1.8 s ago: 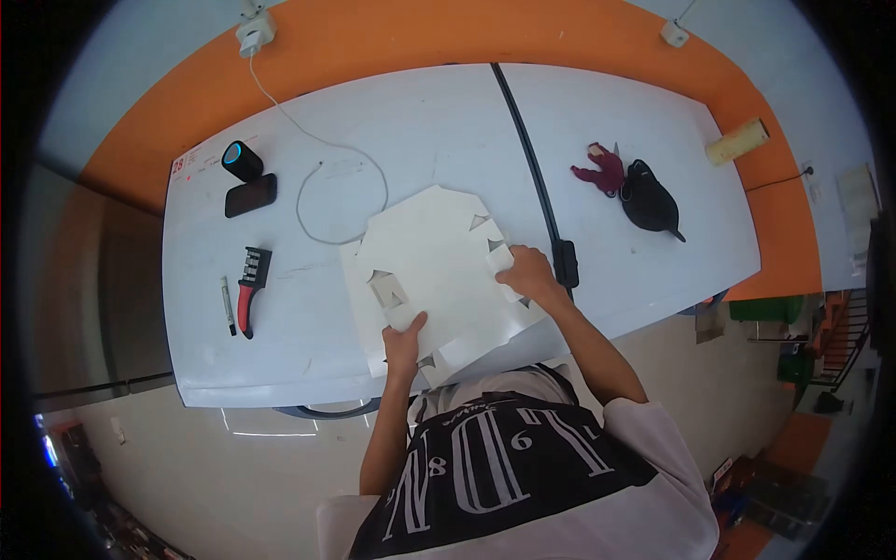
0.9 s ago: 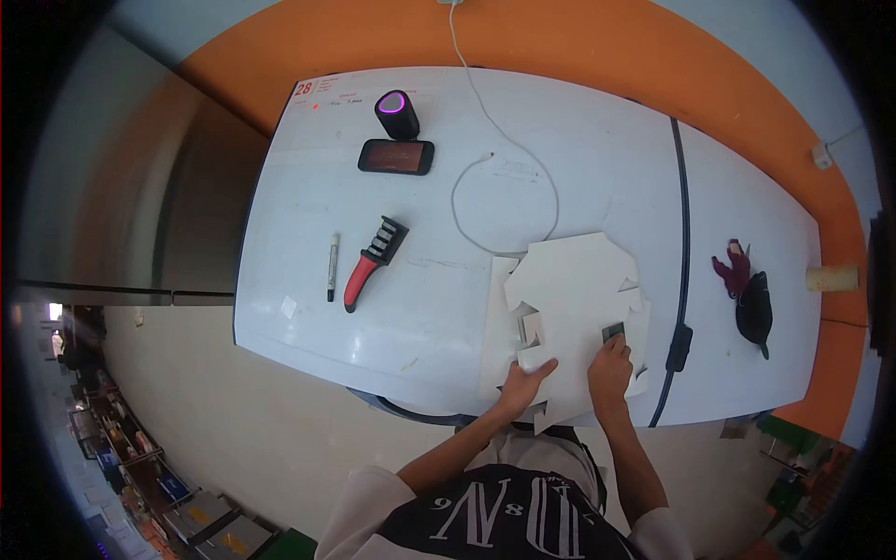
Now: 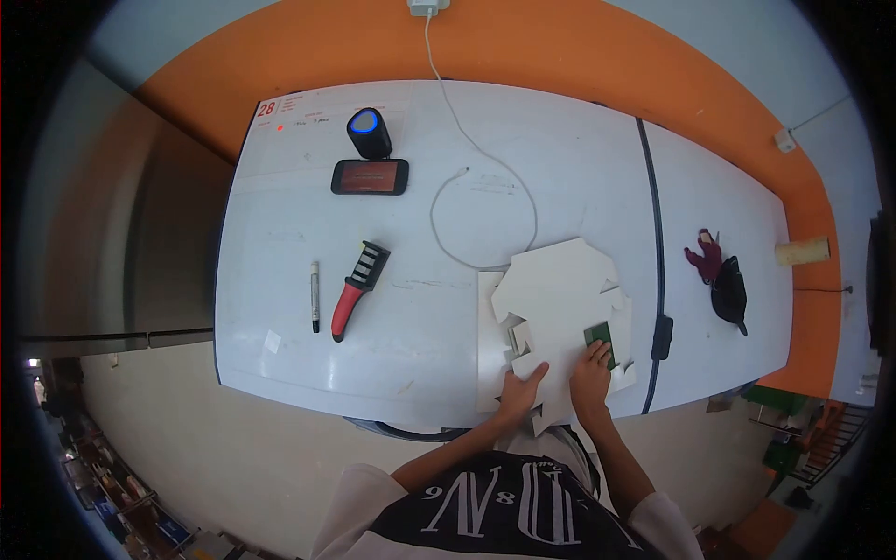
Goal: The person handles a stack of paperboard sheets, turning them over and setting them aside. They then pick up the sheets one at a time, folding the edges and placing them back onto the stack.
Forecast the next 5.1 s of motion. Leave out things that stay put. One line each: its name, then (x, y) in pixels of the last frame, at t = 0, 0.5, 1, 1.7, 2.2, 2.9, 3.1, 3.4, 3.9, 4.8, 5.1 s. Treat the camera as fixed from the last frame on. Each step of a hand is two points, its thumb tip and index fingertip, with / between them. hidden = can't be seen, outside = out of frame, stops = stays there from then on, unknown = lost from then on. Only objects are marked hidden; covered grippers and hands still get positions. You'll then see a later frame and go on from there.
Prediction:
white die-cut paperboard sheet: (560, 326) (561, 329) (565, 331) (565, 328) (566, 325) (606, 324) (598, 328) (597, 335) (581, 342) (567, 321) (563, 319)
left hand: (544, 361)/(540, 360) (545, 362)/(539, 361) (543, 355)/(546, 355) (543, 359)/(536, 352) (546, 357)/(536, 350) (587, 368)/(565, 355) (573, 367)/(556, 364) (551, 368)/(522, 342) (547, 344)/(533, 337) (537, 329)/(532, 321) (538, 346)/(534, 339)
right hand: (586, 363)/(602, 339) (598, 356)/(609, 337) (603, 349)/(609, 337) (609, 340)/(618, 338) (611, 333)/(620, 327) (663, 308)/(639, 306) (646, 318)/(636, 317) (653, 315)/(645, 324) (632, 335)/(628, 335) (619, 297)/(619, 288) (597, 275)/(599, 256)

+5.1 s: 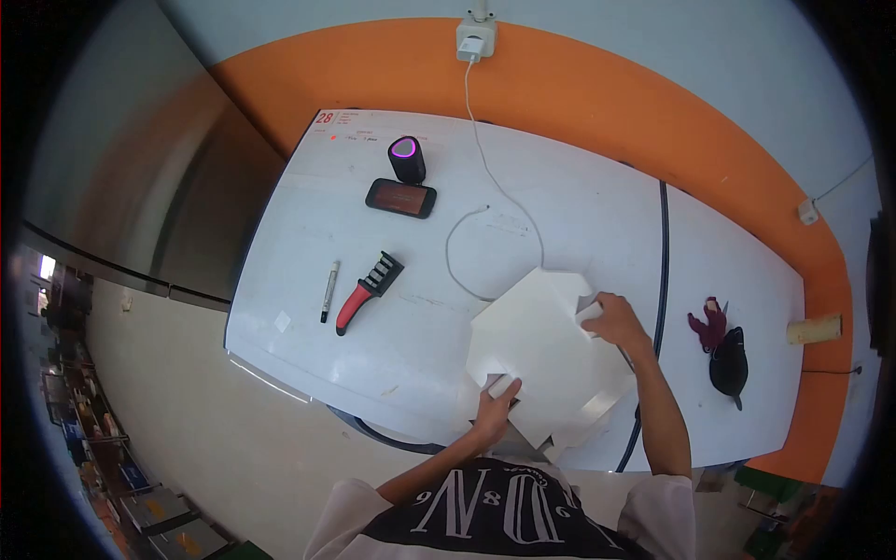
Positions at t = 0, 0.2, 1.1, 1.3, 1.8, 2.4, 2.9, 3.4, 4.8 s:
white die-cut paperboard sheet: (547, 357) (535, 371) (535, 374) (551, 355) (548, 371) stops
left hand: (518, 377)/(517, 372) (513, 392)/(512, 387) (513, 390)/(514, 387) (526, 402)/(530, 384) (521, 395)/(518, 380) (510, 397)/(513, 389) (512, 392)/(513, 387) (511, 392)/(513, 390) (514, 395)/(510, 383)
right hand: (586, 321)/(593, 304) (570, 331)/(576, 317) (567, 339)/(574, 336) (597, 319)/(605, 317) (626, 357)/(640, 341) (599, 423)/(601, 409) (589, 421)/(598, 416) (568, 426)/(585, 416) (605, 424)/(594, 423)

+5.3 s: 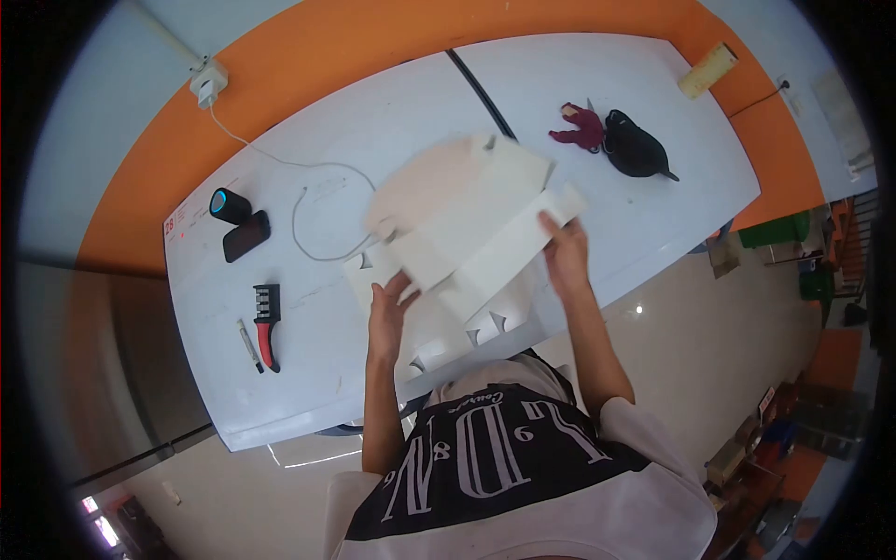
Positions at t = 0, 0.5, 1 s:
white die-cut paperboard sheet: (469, 221) (513, 126) (513, 126)
left hand: (387, 279)/(401, 265) (395, 308)/(359, 301) (382, 305)/(351, 302)
right hand: (542, 210)/(549, 195) (556, 181)/(559, 177) (510, 258)/(524, 233)

